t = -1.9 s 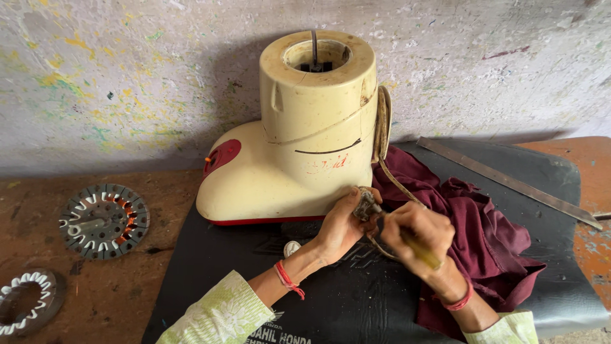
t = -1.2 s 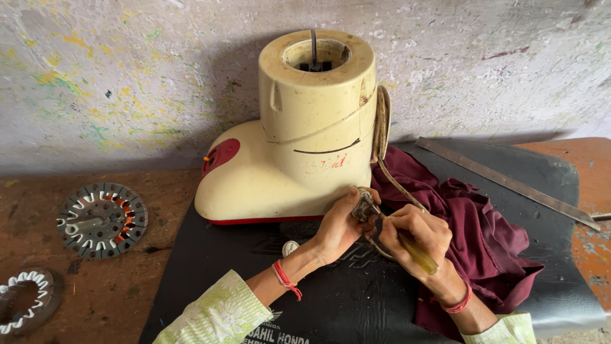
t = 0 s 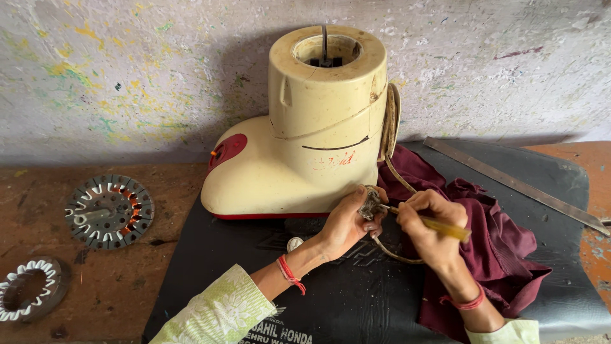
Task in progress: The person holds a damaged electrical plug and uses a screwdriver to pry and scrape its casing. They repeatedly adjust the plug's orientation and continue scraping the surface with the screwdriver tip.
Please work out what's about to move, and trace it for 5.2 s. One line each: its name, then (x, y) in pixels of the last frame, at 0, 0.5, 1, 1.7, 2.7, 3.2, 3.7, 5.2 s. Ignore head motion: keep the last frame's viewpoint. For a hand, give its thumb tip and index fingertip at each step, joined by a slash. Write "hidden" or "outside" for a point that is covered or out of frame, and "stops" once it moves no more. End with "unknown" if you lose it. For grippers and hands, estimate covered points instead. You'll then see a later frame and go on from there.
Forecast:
yellow-handled screwdriver: (428, 222) (422, 220) (409, 249) (407, 250) (398, 253) (402, 252) (400, 252) (390, 256)
right hand: (401, 206)/(406, 213) (397, 208)/(402, 216) (388, 223)/(398, 230) (392, 228)/(398, 234) (377, 229)/(386, 235) (385, 228)/(393, 236) (381, 230)/(388, 235) (367, 230)/(377, 230)

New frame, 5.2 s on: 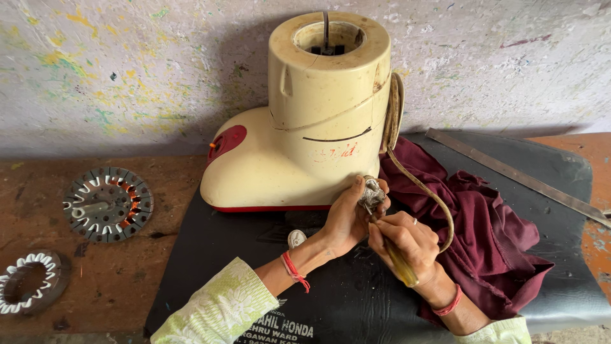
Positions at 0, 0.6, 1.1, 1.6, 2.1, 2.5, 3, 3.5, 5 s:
yellow-handled screwdriver: (392, 249) (390, 253) (404, 249) (401, 248) (402, 248) (405, 246) (420, 227) stops
right hand: (369, 223)/(379, 224) (374, 221)/(382, 225) (387, 222)/(395, 229) (385, 221)/(395, 228) (385, 220)/(395, 227) (388, 220)/(396, 227) (394, 209)/(399, 215) stops

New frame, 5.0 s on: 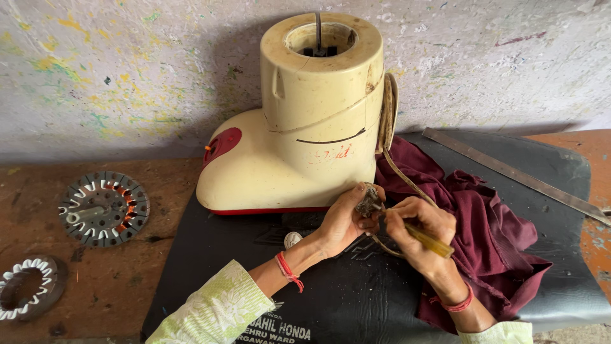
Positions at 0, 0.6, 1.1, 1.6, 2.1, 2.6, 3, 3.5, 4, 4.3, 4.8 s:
right hand: (388, 213)/(396, 217) (397, 210)/(408, 219) (398, 211)/(408, 222) (396, 211)/(405, 220) (394, 211)/(402, 218) (391, 214)/(398, 217) (387, 218)/(392, 214) (386, 218)/(392, 218) (396, 214)/(397, 216) (398, 216)/(400, 215) (399, 216)/(403, 216)

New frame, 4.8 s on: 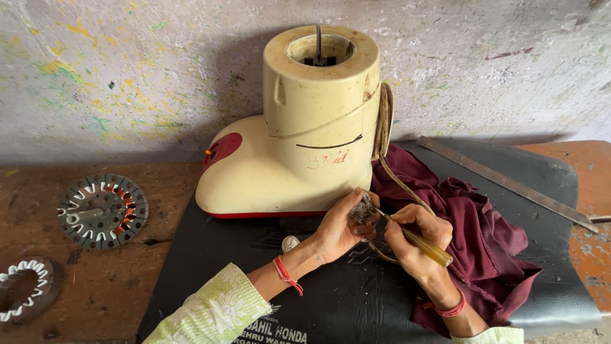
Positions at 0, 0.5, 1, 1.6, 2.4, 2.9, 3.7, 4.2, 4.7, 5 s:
yellow-handled screwdriver: (413, 237) (411, 238) (411, 238) (405, 235) (397, 242) (394, 246) (394, 250) (404, 243) (406, 239) (401, 242)
right hand: (394, 221)/(398, 221) (391, 221)/(394, 220) (392, 221)/(396, 221) (381, 213)/(387, 210) (375, 226)/(383, 223) (375, 224)/(381, 224) (373, 226)/(380, 226) (378, 226)/(385, 224) (379, 222)/(383, 216) (376, 223)/(382, 216)

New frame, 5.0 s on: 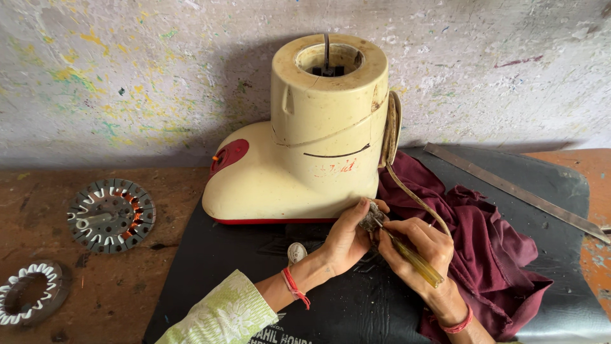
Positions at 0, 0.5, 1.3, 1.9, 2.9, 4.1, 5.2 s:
damaged electrical plug on its cord: (372, 218) (378, 222) (350, 218) (345, 224) (354, 222) stops
yellow-handled screwdriver: (408, 252) (438, 247) (421, 213) (401, 226) (404, 239) (412, 240) (412, 242)
left hand: (362, 200)/(383, 209) (378, 202)/(388, 218) (360, 221)/(350, 204) (361, 231)/(343, 216) (370, 238)/(369, 212) (369, 239)/(369, 214) (365, 241)/(366, 216)
right hand: (383, 232)/(388, 225) (416, 215)/(422, 211) (388, 203)/(388, 203) (366, 223)/(366, 218) (369, 230)/(372, 228) (372, 230)/(379, 231) (372, 224)/(380, 223)

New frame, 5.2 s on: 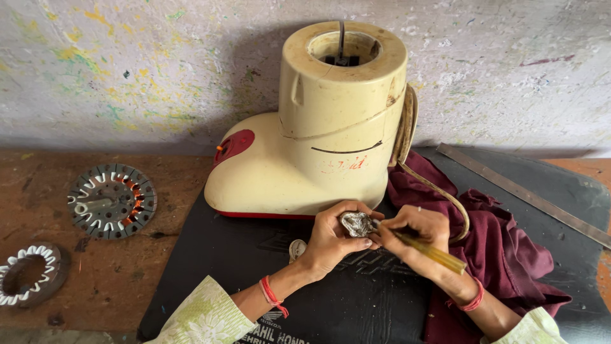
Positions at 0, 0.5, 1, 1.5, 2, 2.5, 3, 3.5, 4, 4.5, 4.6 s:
yellow-handled screwdriver: (420, 247) (419, 231) (419, 216) (418, 207) (418, 206) (409, 209) (415, 212) (412, 219) (417, 219) (417, 213) (416, 213)
right hand: (379, 226)/(388, 225) (374, 230)/(375, 225) (387, 227)/(384, 220) (393, 210)/(396, 214) (390, 209)/(394, 214) (383, 213)/(381, 214) (386, 215)/(385, 216) (382, 221)/(382, 219) (383, 219)/(388, 221) (388, 215)/(387, 217) (387, 215)/(385, 218)

